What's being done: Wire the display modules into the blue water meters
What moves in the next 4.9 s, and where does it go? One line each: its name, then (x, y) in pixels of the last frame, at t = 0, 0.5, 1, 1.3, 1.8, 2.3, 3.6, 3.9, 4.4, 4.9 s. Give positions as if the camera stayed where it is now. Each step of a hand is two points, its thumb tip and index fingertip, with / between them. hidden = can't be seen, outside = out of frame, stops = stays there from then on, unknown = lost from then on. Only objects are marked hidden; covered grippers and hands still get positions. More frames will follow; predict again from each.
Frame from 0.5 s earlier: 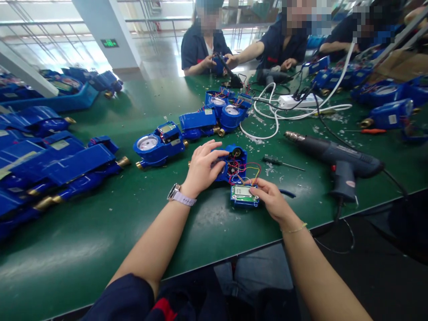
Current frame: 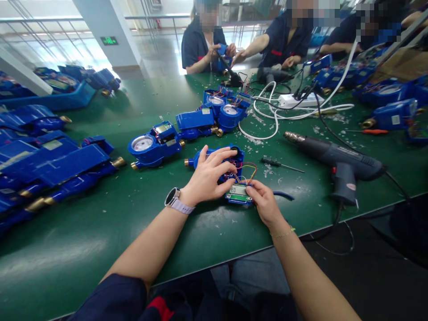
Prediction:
left hand: (231, 178)/(236, 175) (232, 175)/(232, 174) (228, 170)/(230, 172) (229, 170)/(229, 171) (225, 162)/(225, 164) (234, 169)/(233, 170) (244, 183)/(242, 183) stops
right hand: (245, 187)/(241, 183) (243, 188)/(241, 183) (246, 186)/(244, 181) (246, 186)/(243, 181) (246, 186)/(244, 182) (242, 182)/(242, 172) (248, 183)/(245, 179) (246, 183)/(243, 182) (246, 185)/(242, 184) (244, 185)/(243, 187)

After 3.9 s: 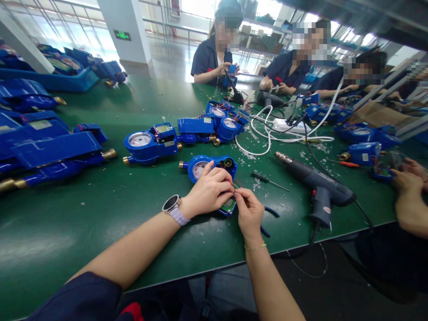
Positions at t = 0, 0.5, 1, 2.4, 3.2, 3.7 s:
left hand: (232, 193)/(232, 194) (235, 190)/(231, 195) (233, 190)/(232, 195) (222, 191)/(220, 195) (226, 191)/(221, 197) (221, 192)/(217, 197)
right hand: (236, 193)/(233, 192) (236, 195)/(232, 194) (233, 195)/(233, 197) (225, 192)/(224, 194) (226, 193)/(226, 196) (256, 214)/(250, 219)

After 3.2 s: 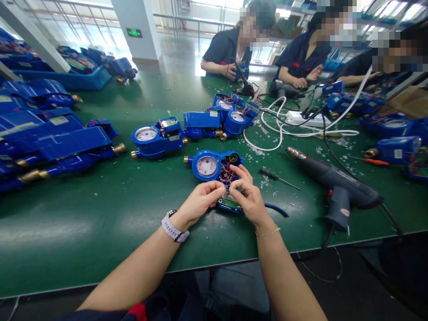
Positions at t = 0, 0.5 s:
right hand: (230, 189)/(230, 192) (262, 213)/(256, 218)

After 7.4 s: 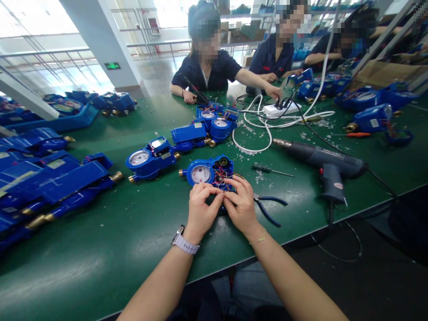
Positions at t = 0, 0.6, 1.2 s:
left hand: (221, 192)/(222, 194) (209, 189)/(205, 205) (201, 188)/(203, 201)
right hand: (225, 194)/(219, 196) (233, 190)/(230, 189) (255, 190)/(251, 185)

